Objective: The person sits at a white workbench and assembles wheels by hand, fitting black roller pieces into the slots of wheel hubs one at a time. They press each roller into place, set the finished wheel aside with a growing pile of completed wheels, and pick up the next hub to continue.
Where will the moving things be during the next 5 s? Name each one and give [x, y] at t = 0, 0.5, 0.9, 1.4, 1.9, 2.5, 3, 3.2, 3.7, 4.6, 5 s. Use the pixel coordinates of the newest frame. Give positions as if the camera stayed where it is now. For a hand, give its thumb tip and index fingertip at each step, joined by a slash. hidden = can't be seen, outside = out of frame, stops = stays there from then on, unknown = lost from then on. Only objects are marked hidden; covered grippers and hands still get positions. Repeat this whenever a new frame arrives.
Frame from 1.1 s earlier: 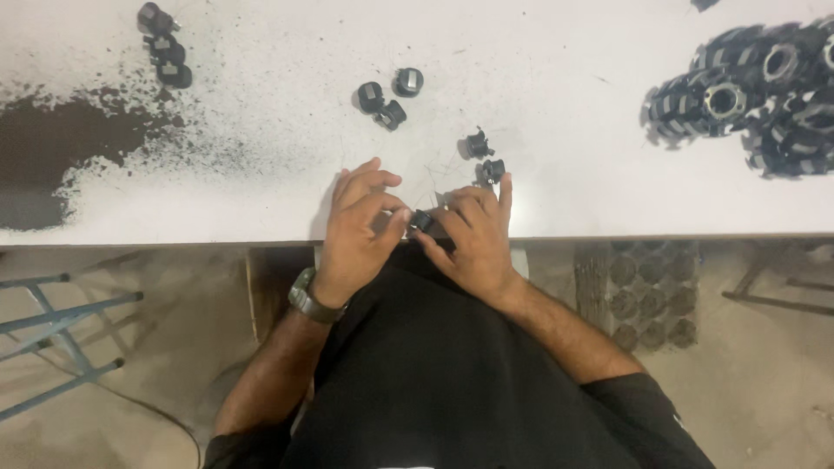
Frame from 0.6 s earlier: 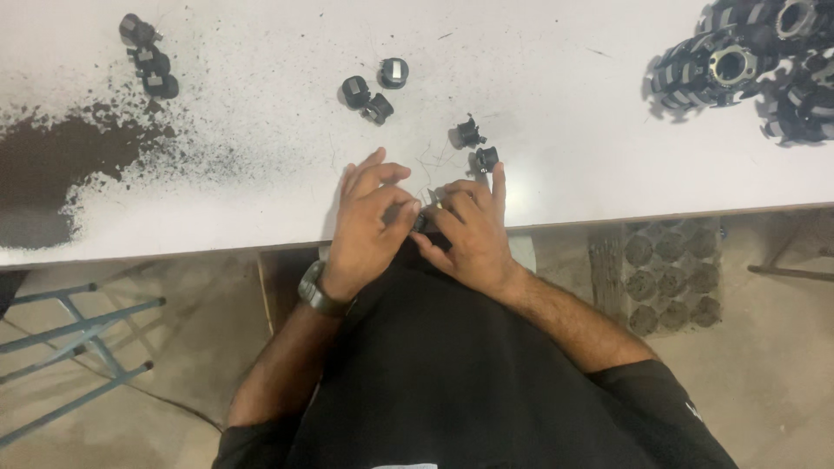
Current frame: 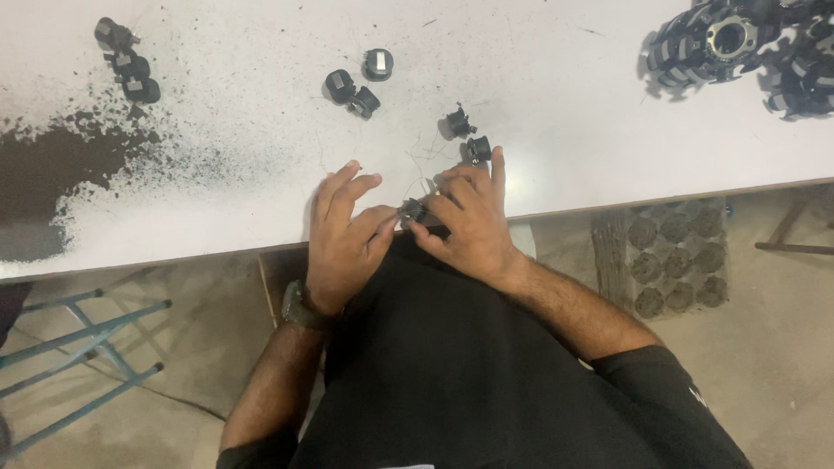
black spool-shaped roller piece: [412, 210] [411, 211] [412, 213] [418, 204] [422, 201] [440, 177] [513, 89] stops
black spool-shaped roller piece: [365, 102] [365, 102] [365, 102] [365, 102] [365, 102] [365, 102] [372, 112] [396, 178] [421, 199] stops
small metal snips: [434, 186] [430, 187] [424, 188] [441, 177] [443, 232] [462, 208] [483, 151] [464, 172] [445, 171] [464, 187] [453, 227]
left hand: [392, 221]/[389, 216] [391, 222]/[391, 213] [402, 230]/[402, 219] [401, 214]/[398, 215] [408, 216]/[400, 214] [414, 194]/[403, 190] [379, 128]/[375, 97] [404, 195]/[399, 164] [398, 213]/[412, 174] [421, 225]/[408, 205] [413, 216]/[408, 205]
right hand: [415, 228]/[428, 204] [415, 229]/[426, 203] [416, 231]/[425, 206] [427, 220]/[430, 194] [434, 228]/[432, 216] [451, 197]/[446, 185] [486, 172]/[471, 163] [461, 199]/[449, 182] [431, 214]/[437, 184] [447, 213]/[447, 197] [441, 222]/[442, 212]

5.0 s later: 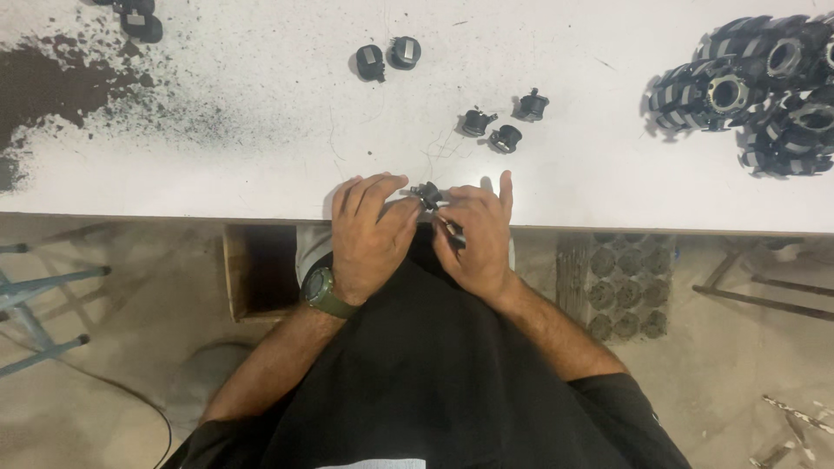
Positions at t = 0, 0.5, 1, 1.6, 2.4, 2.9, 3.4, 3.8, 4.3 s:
small metal snips: [451, 229] [446, 229] [445, 230] [447, 204] [450, 168] [443, 176] stops
left hand: [414, 212]/[412, 201] [412, 215]/[414, 202] [417, 208]/[419, 200] [413, 205]/[415, 198] [407, 203]/[422, 178] [398, 209]/[405, 193] [401, 221]/[405, 212] [389, 235]/[384, 223] [402, 218]/[403, 209]
right hand: [438, 223]/[443, 212] [435, 225]/[437, 213] [434, 225]/[437, 213] [436, 220]/[434, 216] [433, 205]/[440, 178] [435, 215]/[437, 187] [437, 226]/[439, 200] [427, 220]/[436, 198] [422, 218]/[435, 196]

